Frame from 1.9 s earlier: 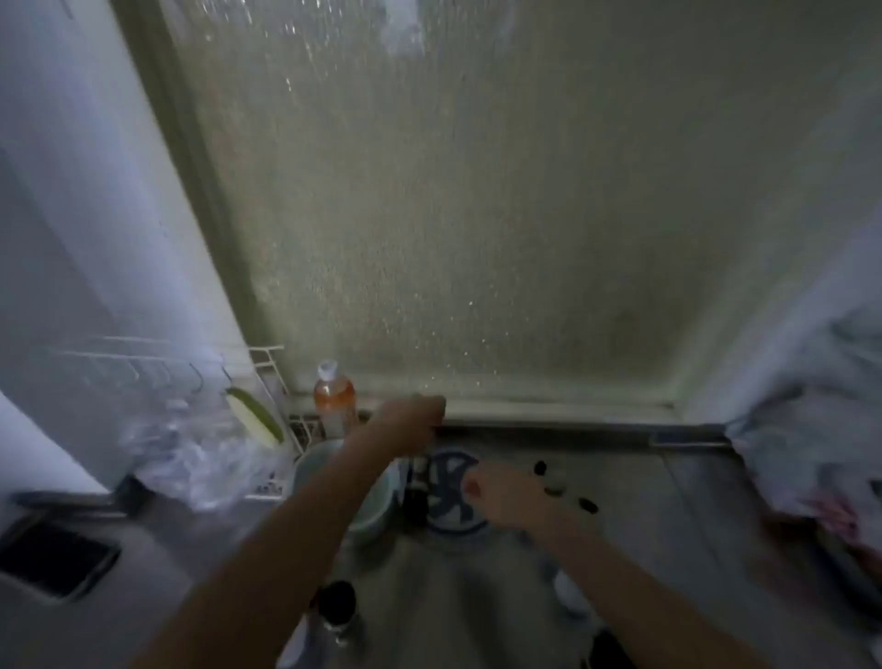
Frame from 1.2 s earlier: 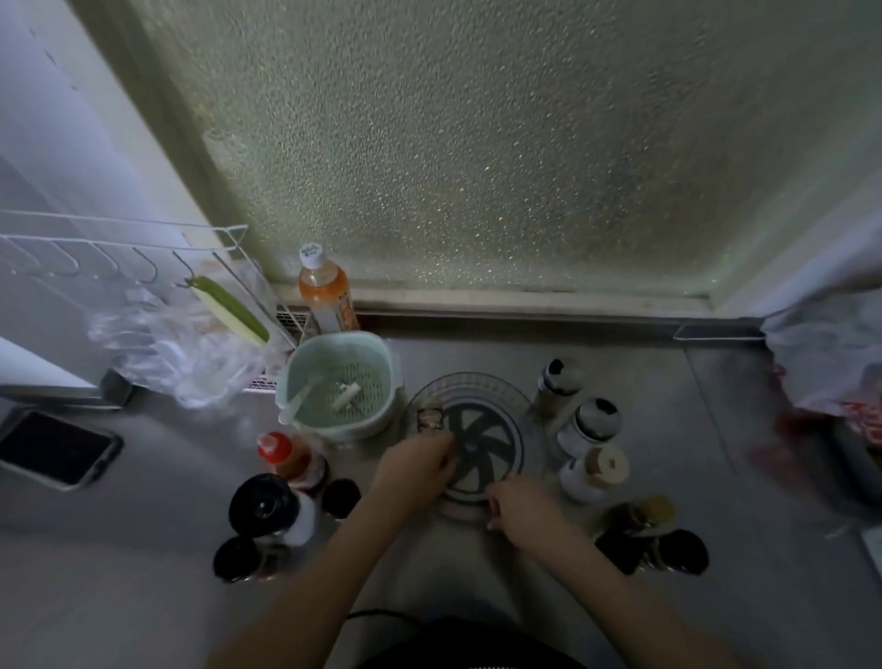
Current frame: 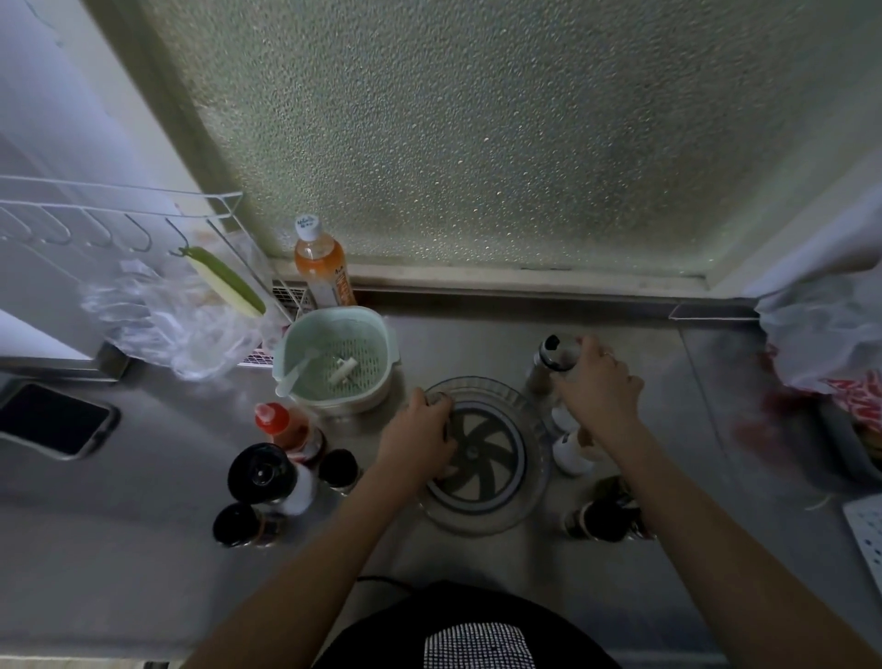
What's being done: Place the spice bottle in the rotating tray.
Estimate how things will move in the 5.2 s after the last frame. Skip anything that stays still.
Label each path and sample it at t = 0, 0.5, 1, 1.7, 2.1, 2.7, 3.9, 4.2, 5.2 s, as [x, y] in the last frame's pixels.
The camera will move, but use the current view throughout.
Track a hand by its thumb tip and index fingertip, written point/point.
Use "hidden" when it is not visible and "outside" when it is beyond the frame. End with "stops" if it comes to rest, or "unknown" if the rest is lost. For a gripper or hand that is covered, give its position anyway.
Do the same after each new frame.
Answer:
black-capped spice jar: [441, 414] [437, 387] [434, 393] [494, 544] stops
silver-lidded glass shaker: [551, 363] [543, 357] [471, 390] [453, 507] stops
white bottle with beige cap: [577, 451] [577, 451] [577, 451] [574, 452] [499, 406] [417, 455] stops
black-capped spice jar: [597, 520] [597, 520] [597, 520] [597, 520] [597, 520] [598, 521] [423, 405] stops
slim yellow-capped bottle: [611, 490] [611, 490] [611, 490] [611, 490] [611, 490] [611, 490] [611, 490] [636, 498] [442, 388]
left hand: [450, 437]/[450, 398] [445, 405]/[443, 367] [421, 406]/[417, 382] [429, 487]/[429, 470] [427, 501]/[422, 495] [411, 475]/[393, 464] [429, 509]/[410, 461] [435, 518]/[415, 483] [447, 508]/[419, 490]
right hand: [554, 373]/[582, 343] [533, 358]/[550, 335] [467, 406]/[466, 363] [580, 438]/[577, 412] [500, 402]/[497, 372] [594, 531]/[601, 501] [527, 400]/[515, 346] [626, 502]/[634, 468] [561, 413]/[576, 374]

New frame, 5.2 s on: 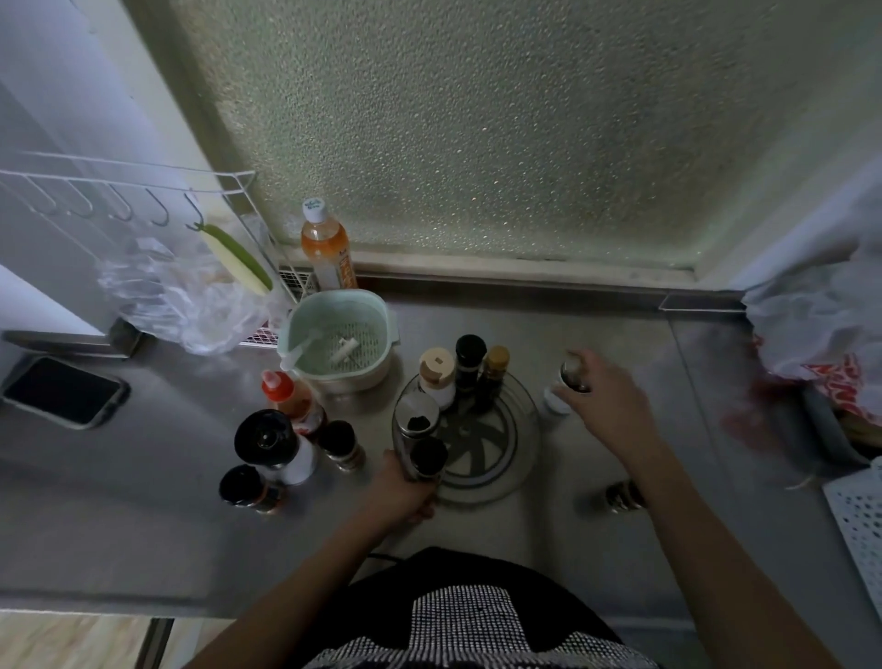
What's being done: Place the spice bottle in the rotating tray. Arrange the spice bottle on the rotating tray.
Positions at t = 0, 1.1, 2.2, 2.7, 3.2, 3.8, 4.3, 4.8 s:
black-capped spice jar: [624, 497] [493, 372] [459, 363] stops
silver-lidded shaker with white contents: [568, 382] [578, 375] [510, 378] [488, 381] [460, 385] stops
black-capped spice jar: [340, 446] [340, 446] [340, 446] [340, 446] [328, 452] [520, 412] [477, 414] [477, 414]
left hand: [442, 478]/[415, 462] [411, 465]/[403, 469] [412, 463]/[393, 419] [418, 463]/[401, 437] [406, 483]/[406, 479] [409, 463]/[396, 420] [416, 481]/[400, 455] [395, 521]/[397, 470]
right hand: [551, 387]/[566, 351] [486, 397]/[488, 347] [504, 399]/[504, 355] [443, 363]/[445, 310] [331, 455]/[313, 431] [515, 413]/[512, 377] [372, 397]/[361, 345] [276, 467]/[248, 415]

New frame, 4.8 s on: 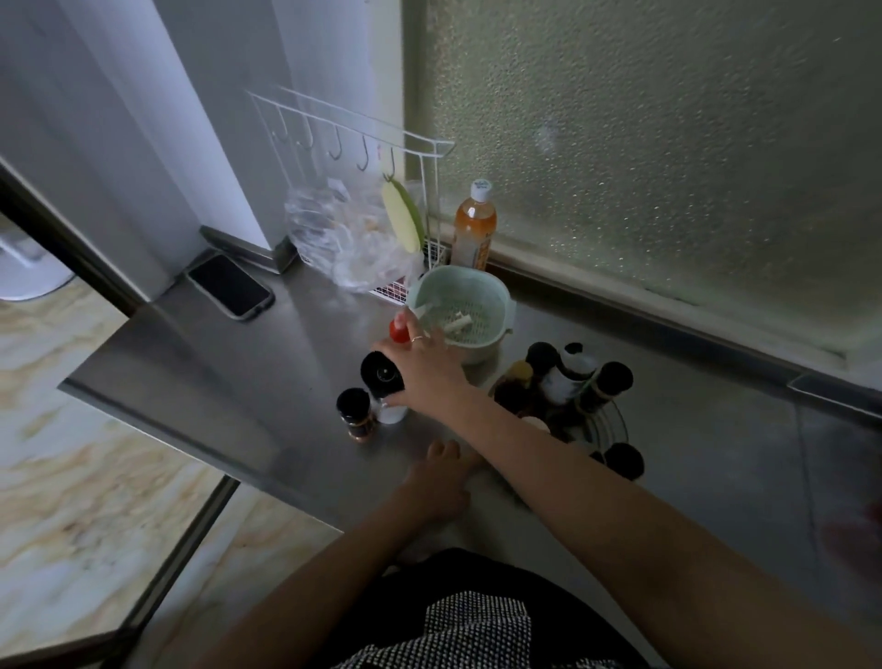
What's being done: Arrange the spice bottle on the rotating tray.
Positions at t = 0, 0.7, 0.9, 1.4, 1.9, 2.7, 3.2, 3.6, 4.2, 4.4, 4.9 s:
silver-lidded glass shaker: [589, 449] [589, 449] [589, 449] [586, 463] [558, 460] [549, 462] stops
large white shaker with black lid: [384, 383] [671, 346] [679, 393] [632, 411] [622, 437] [634, 435] stops
red-capped sauce bottle: [401, 331] [401, 331] [401, 331] [401, 331] [401, 331] [413, 354] [665, 341] [677, 377] [661, 408] stops
small black-capped spice jar: [356, 412] [356, 412] [356, 412] [356, 412] [356, 412] [452, 379] [568, 340] [588, 375] [596, 385] stops
left hand: [466, 488]/[477, 445] [478, 475]/[492, 424] [475, 474]/[490, 428] [579, 502]/[579, 446] [541, 480]/[555, 446] [368, 414]/[378, 402] [566, 352]/[564, 305] [561, 386]/[579, 368] [514, 375]/[541, 361] [486, 406]/[502, 393] [475, 457]/[482, 448]
right hand: [386, 399]/[376, 348] [645, 352]/[712, 308] [654, 392]/[711, 358] [618, 424]/[648, 394] [617, 466]/[627, 403] [418, 334]/[412, 323] [705, 289]/[718, 270] [672, 337]/[678, 329] [639, 390]/[638, 368] [673, 462]/[662, 438] [628, 496]/[620, 472]

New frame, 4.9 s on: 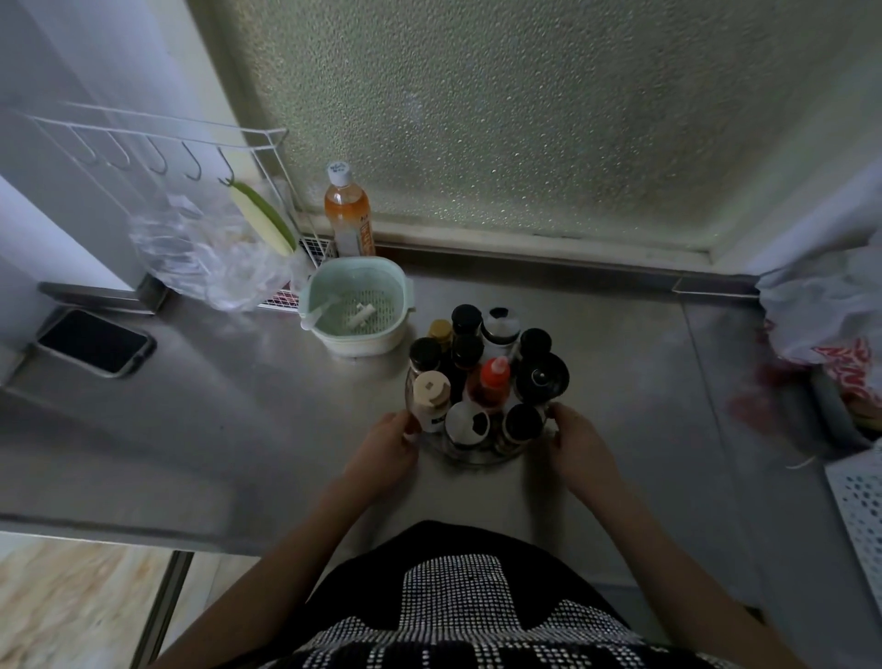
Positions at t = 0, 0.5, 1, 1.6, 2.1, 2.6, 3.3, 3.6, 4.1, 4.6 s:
black-capped spice jar: [520, 426] [520, 426] [520, 426] [396, 358] [367, 400] [366, 418] [386, 426] [387, 425] [380, 405] [388, 411]
silver-lidded shaker with white contents: [499, 331] [499, 331] [499, 331] [531, 409] [442, 302] [411, 359] [469, 321] stops
left hand: [406, 443]/[412, 432] [410, 449]/[406, 406] [435, 441]/[409, 409] [419, 377]/[398, 356] [395, 415]/[372, 402] [398, 424]/[380, 411] [421, 424]/[407, 415] [417, 424]/[406, 414] [407, 402]/[395, 403] [417, 407]/[403, 407]
right hand: [555, 433]/[544, 413] [530, 508]/[516, 475] [482, 511]/[462, 504] [520, 433]/[525, 382] [428, 312]/[453, 262] [403, 376]/[411, 330] [479, 280]/[476, 277] [555, 380]/[550, 408] [541, 422]/[539, 439] [491, 462]/[503, 488]

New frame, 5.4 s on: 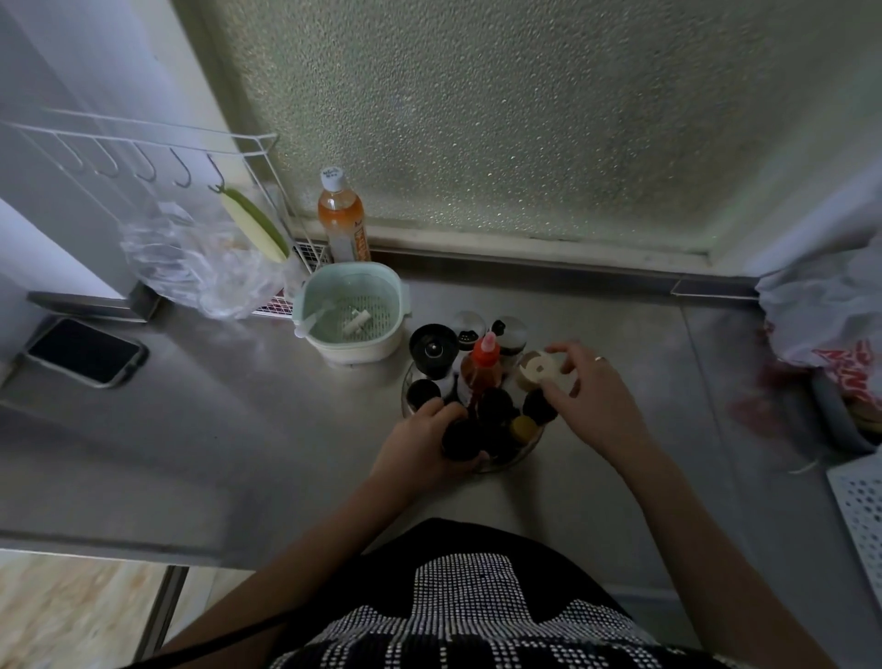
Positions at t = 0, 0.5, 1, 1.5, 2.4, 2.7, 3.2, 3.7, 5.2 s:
black-capped spice jar: [462, 439] [471, 415] [482, 397] [464, 394] hidden hidden hidden hidden [466, 398]
white bottle with beige cap: [536, 370] [536, 361] [544, 353] [528, 364] stops
black-capped spice jar: [539, 407] [539, 407] [539, 407] [539, 407] [555, 378] [484, 356] [438, 360] [436, 368] [435, 355]
slim yellow-capped bottle: [522, 430] [522, 430] [522, 430] [522, 430] [492, 411] [466, 390] [429, 385] stops
red-capped sauce bottle: [482, 364] [482, 364] [482, 364] [482, 364] [482, 364] [482, 359] [482, 353] [590, 329] [523, 418]
small black-capped spice jar: [495, 406] [495, 406] [495, 406] [495, 406] [495, 406] [495, 406] [495, 406] [495, 406] [477, 367]
left hand: [487, 453]/[465, 417] [468, 426]/[468, 374] [511, 404]/[484, 350] [496, 424]/[485, 401] [517, 409]/[497, 398] [492, 368]/[481, 375] [438, 352]/[432, 368] [434, 356]/[425, 381] [453, 375]/[444, 376]
right hand: [542, 380]/[544, 352] [520, 375]/[539, 352] [535, 347]/[557, 322] [509, 376]/[526, 347] [538, 377]/[571, 352] [480, 348]/[494, 333] [463, 358]/[476, 345] [641, 290]/[656, 291] [485, 348]/[477, 329]

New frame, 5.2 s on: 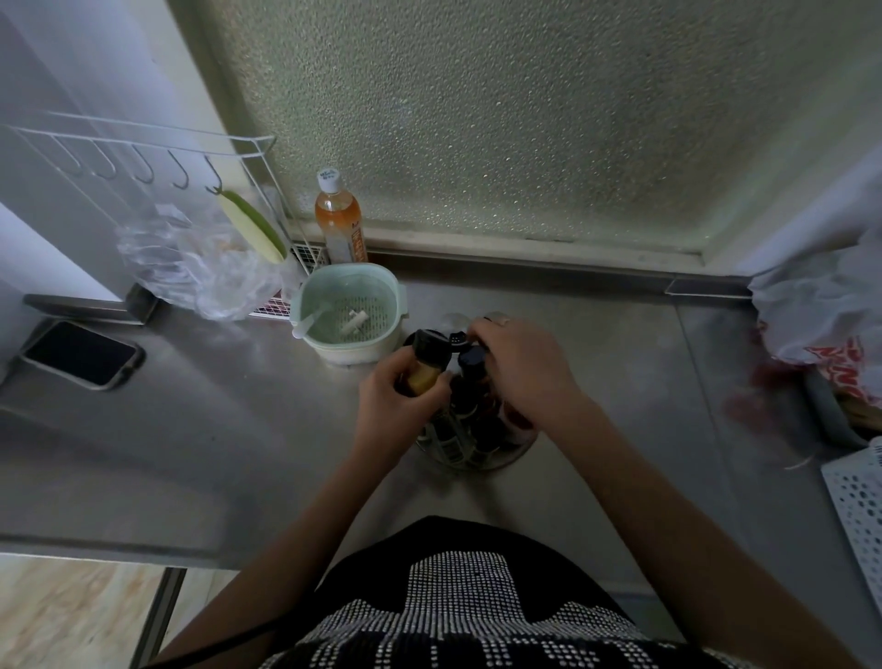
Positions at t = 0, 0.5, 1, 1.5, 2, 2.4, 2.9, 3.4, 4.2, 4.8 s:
black-capped spice jar: [433, 353] [428, 354] [416, 358] [435, 353] [507, 350] [487, 380] stops
slim yellow-capped bottle: [426, 386] [419, 389] [411, 392] [429, 394] [429, 401] [433, 426] [432, 442] [443, 438] [530, 433] [520, 416]
black-capped spice jar: [421, 398] [421, 398] [421, 398] [421, 398] [421, 398] [421, 398] [421, 398] [421, 398] [441, 417] [453, 420]
left hand: [450, 373]/[442, 374] [443, 378]/[435, 369] [433, 380]/[414, 381] [454, 389]/[442, 366] [447, 399]/[428, 382] [450, 437]/[429, 416] [444, 450]/[431, 436] [456, 451]/[444, 423] [446, 432]/[439, 391] [438, 444]/[426, 412]
right hand: [482, 347]/[473, 328] [478, 357]/[484, 331] [456, 397]/[457, 369] [419, 348]/[417, 326] [495, 353]/[496, 324] [489, 399]/[480, 359] [480, 443]/[471, 403] [459, 452]/[446, 392] [510, 452]/[522, 416] [508, 442]/[521, 399]

